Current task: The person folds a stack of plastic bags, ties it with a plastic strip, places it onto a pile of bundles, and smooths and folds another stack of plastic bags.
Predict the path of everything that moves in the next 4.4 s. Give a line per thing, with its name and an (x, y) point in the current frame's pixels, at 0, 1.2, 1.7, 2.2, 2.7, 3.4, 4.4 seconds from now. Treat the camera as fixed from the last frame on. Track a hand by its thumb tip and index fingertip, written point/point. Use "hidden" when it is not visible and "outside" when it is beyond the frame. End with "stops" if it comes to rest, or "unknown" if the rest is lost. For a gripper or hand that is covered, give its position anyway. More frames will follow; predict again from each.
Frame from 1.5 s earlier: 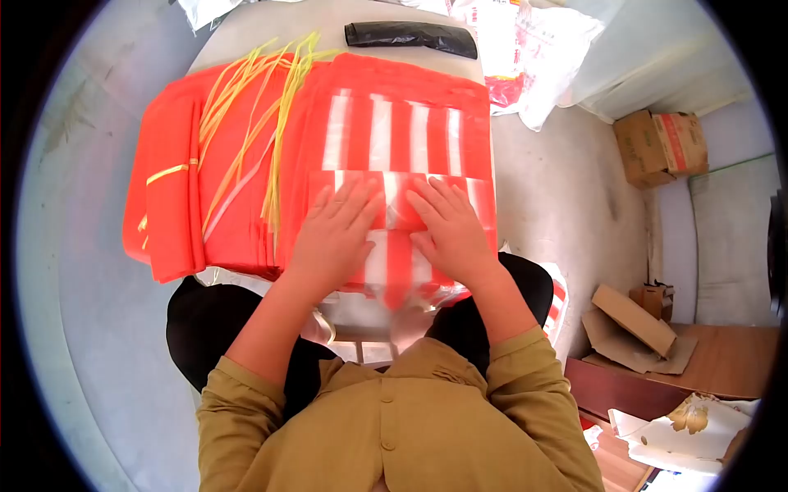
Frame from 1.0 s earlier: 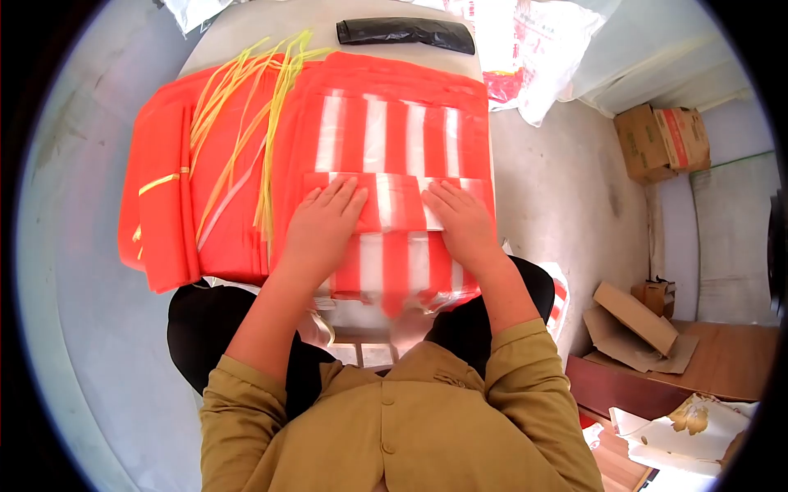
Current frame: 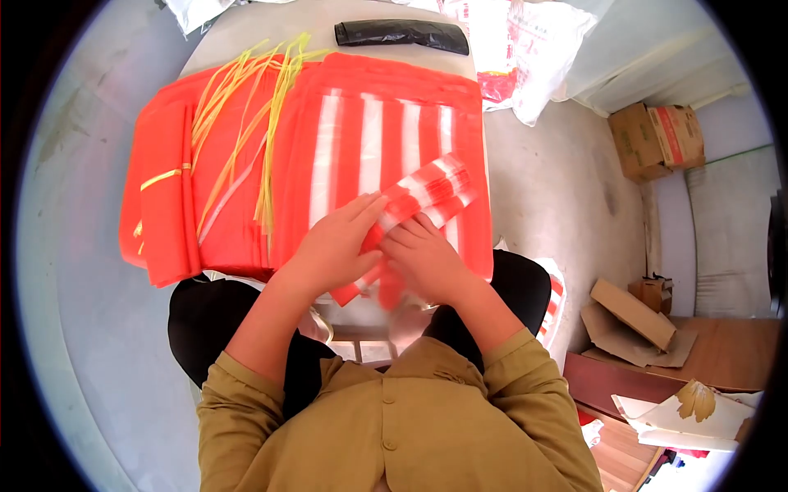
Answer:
folded red-and-white striped bag bundle: (396, 219) (395, 200) (388, 201) (382, 204) (391, 198) (389, 200) (388, 218)
yellow plastic strip: hidden hidden hidden hidden hidden (259, 159) (320, 164)
left hand: (375, 251)/(383, 196) (370, 257)/(387, 220) (372, 266)/(387, 229) (397, 324)/(414, 278) (266, 208)/(255, 210) (262, 205)/(266, 210) (370, 234)/(363, 186)
right hand: (391, 263)/(384, 245) (419, 210)/(425, 178) (407, 183)/(420, 148) (372, 214)/(397, 163) (377, 213)/(412, 157) (379, 204)/(416, 154) (417, 233)/(429, 191)

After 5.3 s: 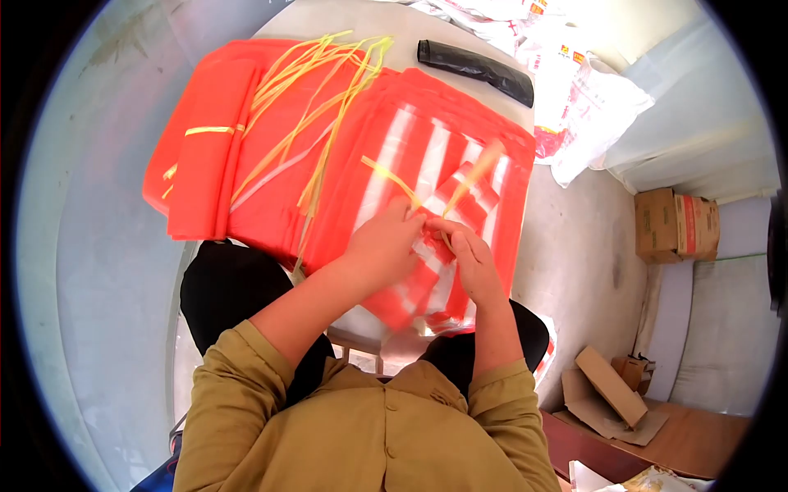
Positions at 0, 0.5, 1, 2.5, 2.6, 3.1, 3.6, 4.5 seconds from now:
folded red-and-white striped bag bundle: (428, 242) (424, 243) (412, 249) (418, 251) (419, 252) (416, 251) stops
yellow plastic strip: (425, 212) (426, 216) (416, 217) (426, 243) (427, 244) (421, 240) (421, 241) (409, 238)
left hand: (410, 254)/(417, 213) (389, 218)/(389, 216) (394, 237)/(389, 231) (413, 238)/(413, 234) (413, 238)/(412, 233) (398, 231)/(398, 221) (407, 247)/(398, 226) (393, 246)/(388, 242)
right hand: (447, 236)/(434, 222) (436, 237)/(429, 221) (414, 247)/(416, 230) (427, 257)/(425, 251) (425, 253)/(429, 250) (440, 255)/(438, 237) (438, 260)/(438, 245) (409, 249)/(412, 236)

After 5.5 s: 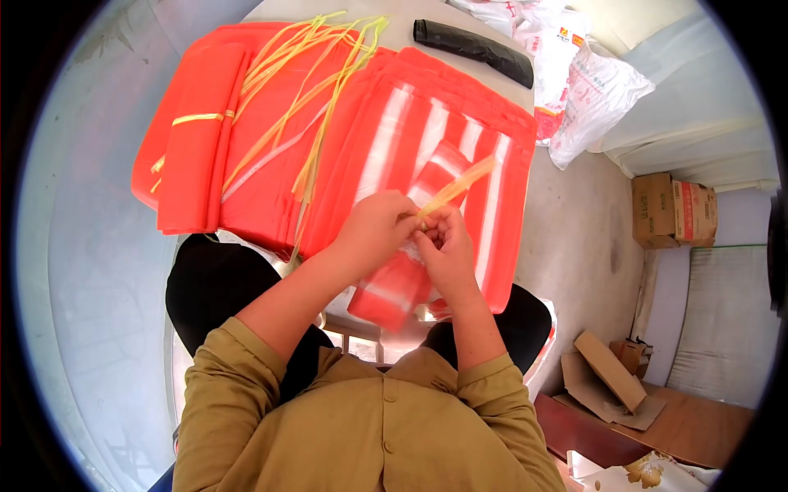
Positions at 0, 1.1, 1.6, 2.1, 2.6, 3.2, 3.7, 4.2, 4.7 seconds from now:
folded red-and-white striped bag bundle: (414, 234) (413, 233) (411, 235) (410, 236) (414, 239) (393, 235) (406, 233) (415, 235) (422, 230)
yellow plastic strip: (425, 215) (421, 215) (415, 220) (412, 222) (419, 231) (401, 216) (413, 222) (422, 222) (427, 221)
left hand: (412, 223)/(411, 215) (409, 227)/(406, 223) (405, 219)/(402, 219) (400, 216)/(398, 213) (395, 229)/(393, 218) (389, 227)/(396, 219) (400, 230)/(392, 208) (409, 238)/(402, 212) (402, 213)/(401, 204)
right hand: (416, 227)/(424, 217) (427, 224)/(421, 212) (418, 227)/(415, 215) (424, 233)/(421, 228) (431, 256)/(448, 220) (430, 243)/(438, 216) (431, 243)/(433, 230) (448, 227)/(453, 211) (446, 232)/(458, 211)

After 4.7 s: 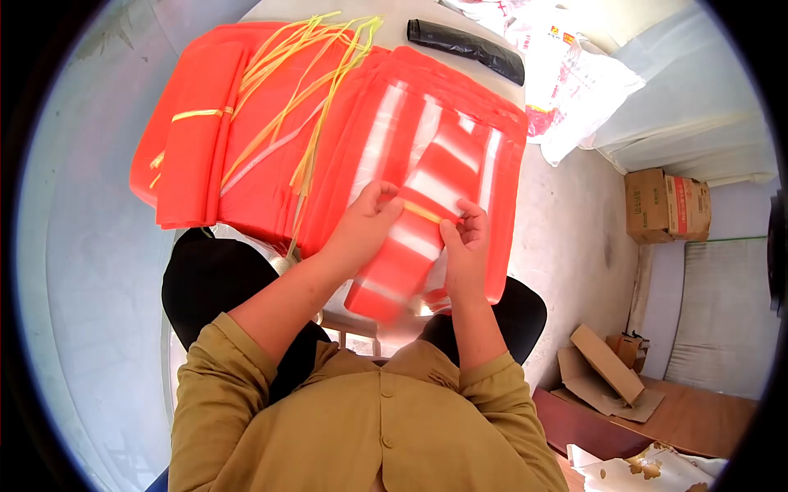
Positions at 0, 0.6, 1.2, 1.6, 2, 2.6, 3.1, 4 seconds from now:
folded red-and-white striped bag bundle: (417, 220) (410, 212) (407, 212) (409, 216) (406, 216) (314, 190) (192, 133) (191, 134)
yellow plastic strip: (422, 212) (398, 199) (409, 206) (410, 207) (412, 207) (325, 139) (193, 113) (200, 112)
left hand: (398, 203)/(397, 196) (403, 268)/(408, 228) (398, 282)/(408, 237) (391, 262)/(409, 224) (380, 242)/(382, 196) (305, 184)/(313, 146) (171, 154)/(163, 134) (208, 138)/(199, 103)
right hand: (441, 221)/(452, 201) (409, 217)/(408, 189) (420, 163)/(427, 142) (428, 228)/(456, 194) (417, 225)/(434, 192) (422, 214)/(425, 196) (419, 222)/(417, 204) (414, 230)/(428, 193)

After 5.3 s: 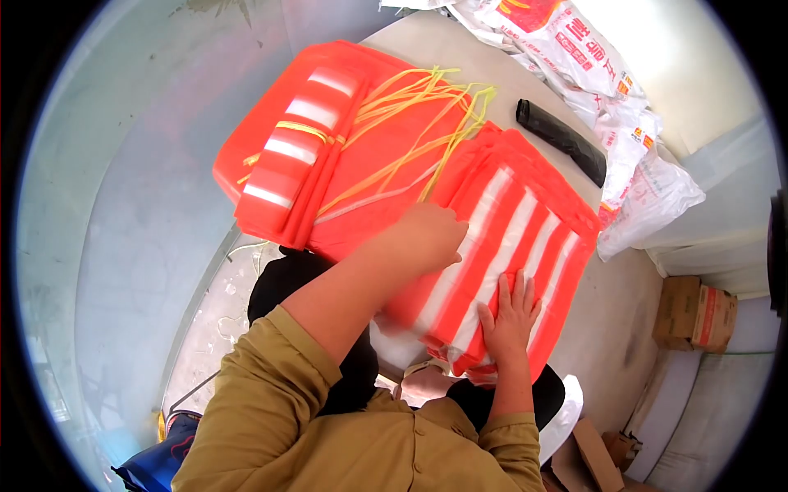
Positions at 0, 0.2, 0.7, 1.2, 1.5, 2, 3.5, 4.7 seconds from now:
left hand: (452, 260)/(450, 237) (452, 260)/(446, 240) (452, 262)/(441, 244) (451, 264)/(440, 243) (451, 269)/(443, 243) (449, 267)/(451, 239) (445, 256)/(450, 232) (463, 277)/(489, 235)

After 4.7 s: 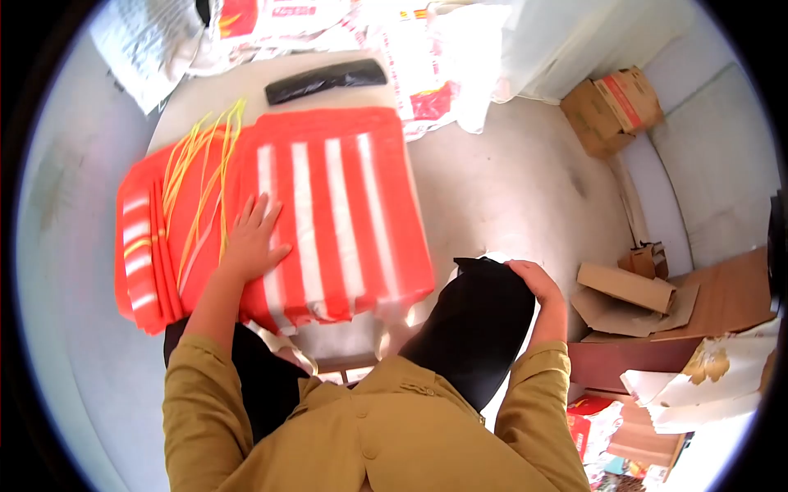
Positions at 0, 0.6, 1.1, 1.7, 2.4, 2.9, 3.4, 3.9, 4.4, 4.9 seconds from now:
left hand: (285, 249)/(278, 205) (284, 251)/(278, 205) (285, 253)/(278, 205) (284, 252)/(277, 205) (282, 251)/(278, 204) (284, 247)/(280, 203) (289, 270)/(288, 236) (319, 311)/(321, 300) (260, 300)/(247, 283) (252, 296)/(242, 285)
right hand: (511, 260)/(502, 266) (518, 268)/(502, 266) (440, 250)/(449, 244) (372, 289)/(372, 270) (371, 284)/(367, 263) (385, 265)/(377, 252) (360, 296)/(346, 284) (353, 302)/(332, 287) (325, 280)/(321, 284) (326, 269)/(320, 276)

